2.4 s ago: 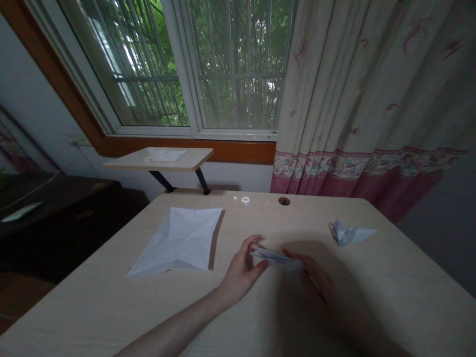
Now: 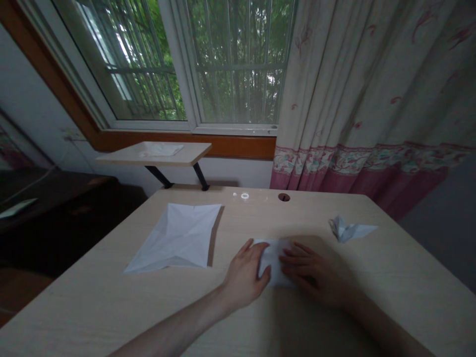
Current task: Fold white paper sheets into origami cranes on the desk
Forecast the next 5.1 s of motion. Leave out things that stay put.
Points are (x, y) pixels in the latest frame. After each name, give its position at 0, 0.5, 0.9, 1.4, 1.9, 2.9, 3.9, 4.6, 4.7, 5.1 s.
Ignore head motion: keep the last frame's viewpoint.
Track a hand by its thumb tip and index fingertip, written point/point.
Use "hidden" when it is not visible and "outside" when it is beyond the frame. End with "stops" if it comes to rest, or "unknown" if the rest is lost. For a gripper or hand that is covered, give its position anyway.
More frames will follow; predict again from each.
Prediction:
left hand: (267, 268)/(273, 247) (282, 303)/(275, 253) (279, 283)/(274, 276) (275, 279)/(274, 271) (274, 283)/(271, 262) (273, 283)/(271, 248) (273, 282)/(271, 237) (274, 282)/(268, 232) stops
right hand: (293, 279)/(278, 273) (293, 283)/(282, 281) (291, 285)/(282, 275) (295, 272)/(284, 271) (296, 263)/(287, 259) (298, 259)/(284, 252) (299, 256)/(288, 242) (297, 260)/(284, 245) (297, 259)/(286, 243) (300, 251)/(294, 248)

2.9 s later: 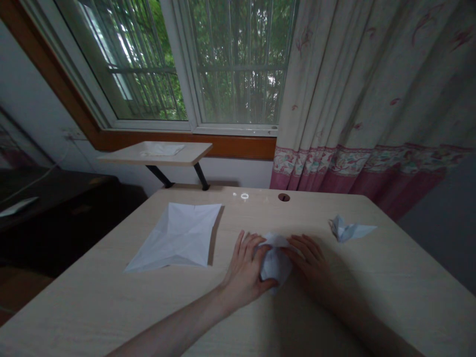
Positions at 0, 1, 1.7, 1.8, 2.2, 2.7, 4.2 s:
left hand: (273, 282)/(271, 248) (273, 281)/(271, 236) (273, 281)/(268, 232) (273, 282)/(267, 231) (273, 284)/(267, 231) (273, 285)/(271, 232) (273, 288)/(274, 236)
right hand: (297, 259)/(284, 251) (298, 255)/(288, 242) (297, 259)/(284, 245) (297, 258)/(286, 242) (300, 251)/(294, 248) (293, 257)/(286, 245) (290, 234)/(288, 226)

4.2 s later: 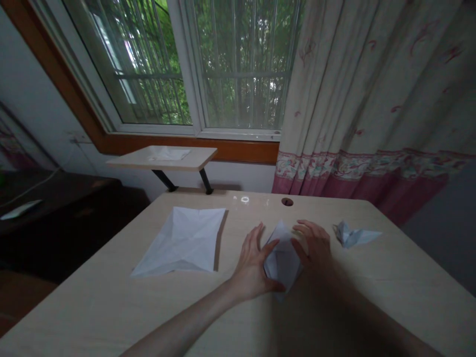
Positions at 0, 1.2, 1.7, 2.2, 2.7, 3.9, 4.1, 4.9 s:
partly folded white origami paper: (282, 260) (285, 259) (282, 259) (280, 259) (279, 260) (279, 262) (280, 265) (282, 274)
left hand: (279, 295)/(279, 242) (277, 292)/(279, 240) (279, 292)/(279, 239) (278, 292)/(280, 238) (280, 289)/(274, 236) (273, 263)/(275, 254) (271, 264)/(275, 252) (268, 252)/(271, 247)
right hand: (296, 239)/(293, 232) (304, 242)/(296, 235) (302, 253)/(297, 255) (297, 259)/(292, 259) (294, 261)/(286, 254) (293, 258)/(287, 252) (294, 260)/(285, 254) (297, 260)/(287, 255)

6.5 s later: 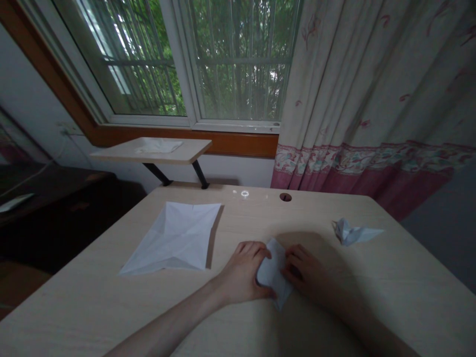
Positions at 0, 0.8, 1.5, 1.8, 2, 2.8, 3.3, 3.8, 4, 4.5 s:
partly folded white origami paper: (275, 272) (276, 272) (275, 272) (275, 268) (276, 269) (279, 270) (278, 270) (278, 267) (278, 265) (286, 254)
left hand: (274, 298)/(273, 260) (266, 262)/(273, 259) (268, 271)/(260, 253) (266, 267)/(261, 252) (265, 265)/(263, 246) (268, 270)/(277, 256) (262, 269)/(277, 261) (257, 267)/(273, 252) (258, 268)/(272, 252) (259, 269)/(270, 247)
right hand: (286, 268)/(284, 271) (286, 302)/(289, 280) (288, 265)/(284, 256) (291, 258)/(286, 250) (291, 257)/(289, 255) (302, 272)/(285, 251) (286, 283)/(279, 255) (289, 275)/(285, 252) (289, 273)/(286, 252) (301, 263)/(293, 256)

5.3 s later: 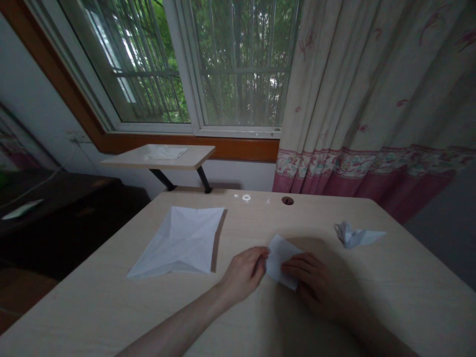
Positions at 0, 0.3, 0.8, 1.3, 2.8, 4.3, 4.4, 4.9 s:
partly folded white origami paper: (281, 262) (282, 264) (281, 268) (280, 271) (283, 271) (288, 276) (288, 276) (286, 269)
left hand: (263, 261)/(271, 257) (264, 264)/(271, 258) (279, 285)/(275, 267) (279, 300)/(276, 259) (269, 284)/(276, 256) (279, 284)/(282, 278) (277, 284)/(282, 272) (275, 286)/(284, 252)
right hand: (304, 286)/(281, 273) (300, 266)/(284, 253) (299, 274)/(281, 261) (304, 281)/(287, 276) (307, 275)/(290, 266) (306, 261)/(297, 257) (305, 261)/(296, 256) (311, 259)/(303, 246)

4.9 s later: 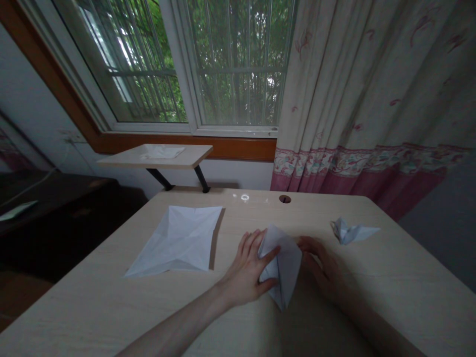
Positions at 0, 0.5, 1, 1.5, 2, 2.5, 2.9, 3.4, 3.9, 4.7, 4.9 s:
partly folded white origami paper: (283, 266) (280, 267) (277, 262) (273, 262) (274, 261) (276, 266) (277, 271) (277, 276) stops
left hand: (272, 283)/(281, 249) (274, 287)/(280, 253) (273, 291)/(274, 241) (275, 292)/(272, 243) (265, 256)/(263, 240) (262, 248)/(268, 256) (266, 266)/(268, 258) (266, 262)/(269, 253) (270, 265)/(274, 263) (272, 282)/(274, 269) (273, 283)/(275, 269)
right hand: (308, 255)/(299, 242) (302, 259)/(296, 252) (298, 256)/(292, 252) (291, 262)/(281, 251) (291, 261)/(281, 256) (292, 263)/(282, 260) (294, 263)/(283, 260) (298, 263)/(287, 251) (290, 263)/(282, 263) (284, 283)/(287, 290) (286, 292)/(286, 300)

